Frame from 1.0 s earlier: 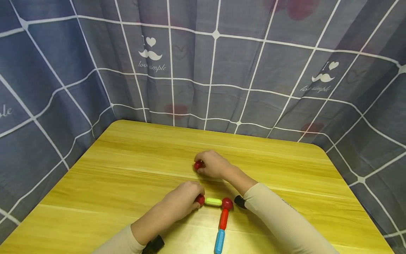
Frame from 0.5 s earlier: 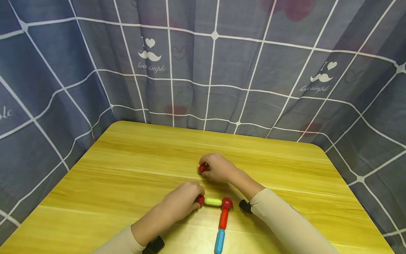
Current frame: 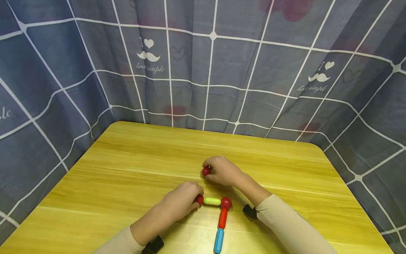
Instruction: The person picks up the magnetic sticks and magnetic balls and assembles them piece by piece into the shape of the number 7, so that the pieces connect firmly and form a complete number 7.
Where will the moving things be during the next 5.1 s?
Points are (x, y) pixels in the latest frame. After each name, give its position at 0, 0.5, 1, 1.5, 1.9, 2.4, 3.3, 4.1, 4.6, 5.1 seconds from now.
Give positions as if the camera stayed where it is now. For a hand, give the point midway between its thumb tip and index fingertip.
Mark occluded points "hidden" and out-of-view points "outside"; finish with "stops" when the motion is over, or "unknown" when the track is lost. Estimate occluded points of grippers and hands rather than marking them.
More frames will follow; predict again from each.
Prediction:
red magnetic ball: (206, 171) (210, 175) (213, 183) (213, 197) (212, 210) (210, 231) (208, 251) stops
assembly of magnetic sticks and balls: (224, 211) (224, 211) (224, 211) (224, 211) (224, 211) (224, 211) (224, 211) (224, 211) (232, 207) (233, 206)
left hand: (197, 206) (197, 206) (198, 206) (198, 206) (198, 206) (198, 206) (198, 206) (205, 225) outside outside
right hand: (203, 174) (207, 178) (210, 187) (210, 201) (208, 215) (206, 239) (204, 250) (216, 243) (216, 246) (216, 243)

